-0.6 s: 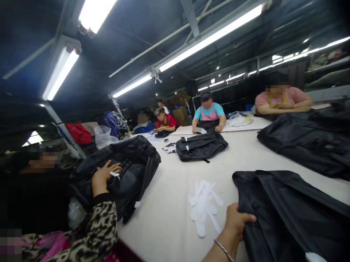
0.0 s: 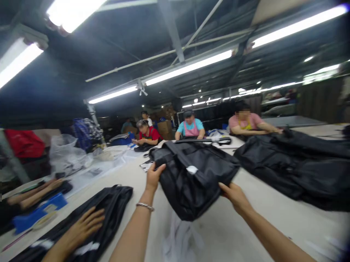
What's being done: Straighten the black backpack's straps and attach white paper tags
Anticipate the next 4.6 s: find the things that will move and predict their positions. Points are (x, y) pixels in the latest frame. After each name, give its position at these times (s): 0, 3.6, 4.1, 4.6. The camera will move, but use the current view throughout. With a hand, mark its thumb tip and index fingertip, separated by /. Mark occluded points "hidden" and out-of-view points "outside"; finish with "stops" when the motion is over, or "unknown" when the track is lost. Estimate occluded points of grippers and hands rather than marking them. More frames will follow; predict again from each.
black backpack with white tags: (194, 175) (175, 163) stops
right hand: (220, 186)/(219, 185) (332, 61)/(320, 69) outside (346, 240)/outside

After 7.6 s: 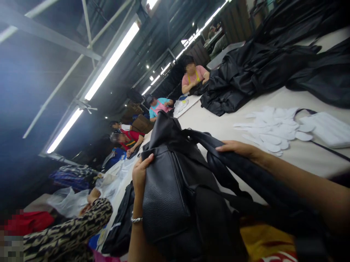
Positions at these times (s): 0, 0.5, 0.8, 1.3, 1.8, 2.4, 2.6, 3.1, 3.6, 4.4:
black backpack: (227, 188) (245, 191) (245, 192) (240, 185) (241, 184) (234, 186) (228, 193) (224, 225) (228, 200) (238, 200)

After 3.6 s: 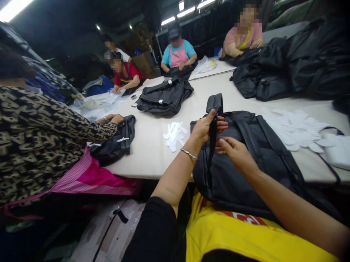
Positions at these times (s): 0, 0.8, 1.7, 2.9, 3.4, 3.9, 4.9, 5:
black backpack: (243, 160) (254, 164) (262, 163) (258, 158) (274, 155) (291, 168) (299, 168) (296, 168)
right hand: (220, 142)/(218, 141) (218, 157)/(212, 166) (210, 161)/(205, 166) (335, 188)/(325, 182) (341, 161)/(347, 146) (347, 174)/(330, 167) (336, 155)/(333, 150) (335, 157)/(331, 156)

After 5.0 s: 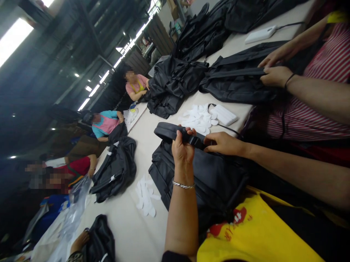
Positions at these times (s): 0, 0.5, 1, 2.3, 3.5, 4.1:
left hand: (179, 132)/(181, 128) (178, 133)/(181, 131) (181, 138)/(181, 138) unknown
right hand: (206, 150)/(207, 147) (203, 148)/(201, 147) (199, 149)/(197, 149) (200, 149)/(198, 149) (205, 153)/(206, 147) (211, 157)/(220, 156)

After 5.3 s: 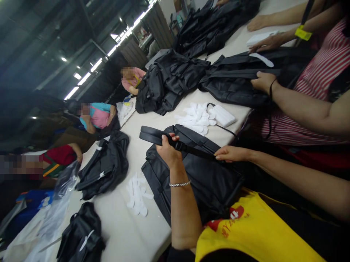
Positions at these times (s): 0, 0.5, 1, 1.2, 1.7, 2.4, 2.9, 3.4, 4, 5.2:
black backpack: (191, 175) (185, 181) (185, 186) (184, 185) (180, 184) (181, 182) (182, 181) (179, 180) (183, 178) (186, 176)
left hand: (165, 136)/(166, 136) (228, 159)/(219, 147) (202, 155)/(198, 148) (199, 155)/(198, 149) (198, 152)/(202, 148) (200, 152)/(214, 148) (220, 155)/(226, 151) (194, 147)/(201, 145) (201, 153)/(204, 156) (211, 158)/(210, 155)
right hand: (218, 160)/(219, 165) (198, 136)/(200, 145) (177, 133)/(178, 132) (177, 123)/(175, 124) (170, 122)/(168, 123) (191, 135)/(190, 132) (208, 140)/(207, 136) (214, 149)/(210, 143) (223, 157)/(222, 157) (222, 167)/(225, 167)

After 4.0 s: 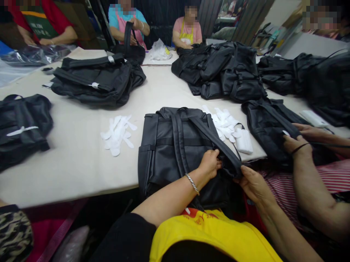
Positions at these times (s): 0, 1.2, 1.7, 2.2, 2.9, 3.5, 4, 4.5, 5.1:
black backpack: (180, 154) (188, 155) (193, 161) (181, 147) (179, 145) (175, 145) (174, 146) (181, 143) (186, 146)
white paper tag: hidden hidden hidden hidden hidden hidden (216, 127) (193, 164) (190, 149)
left hand: (219, 150)/(219, 154) (229, 161)/(226, 157) (198, 146)/(205, 148) (181, 143)/(187, 143) (182, 147)/(186, 147) (185, 149)/(184, 150) (183, 148)/(182, 149) (175, 143)/(180, 144) (177, 144)/(182, 146)
right hand: (240, 168)/(236, 167) (230, 174)/(227, 175) (220, 187)/(218, 184) (208, 169)/(209, 169) (189, 141)/(188, 144) (207, 128)/(211, 130) (219, 123)/(217, 124) (203, 160)/(197, 161) (193, 158)/(193, 160)

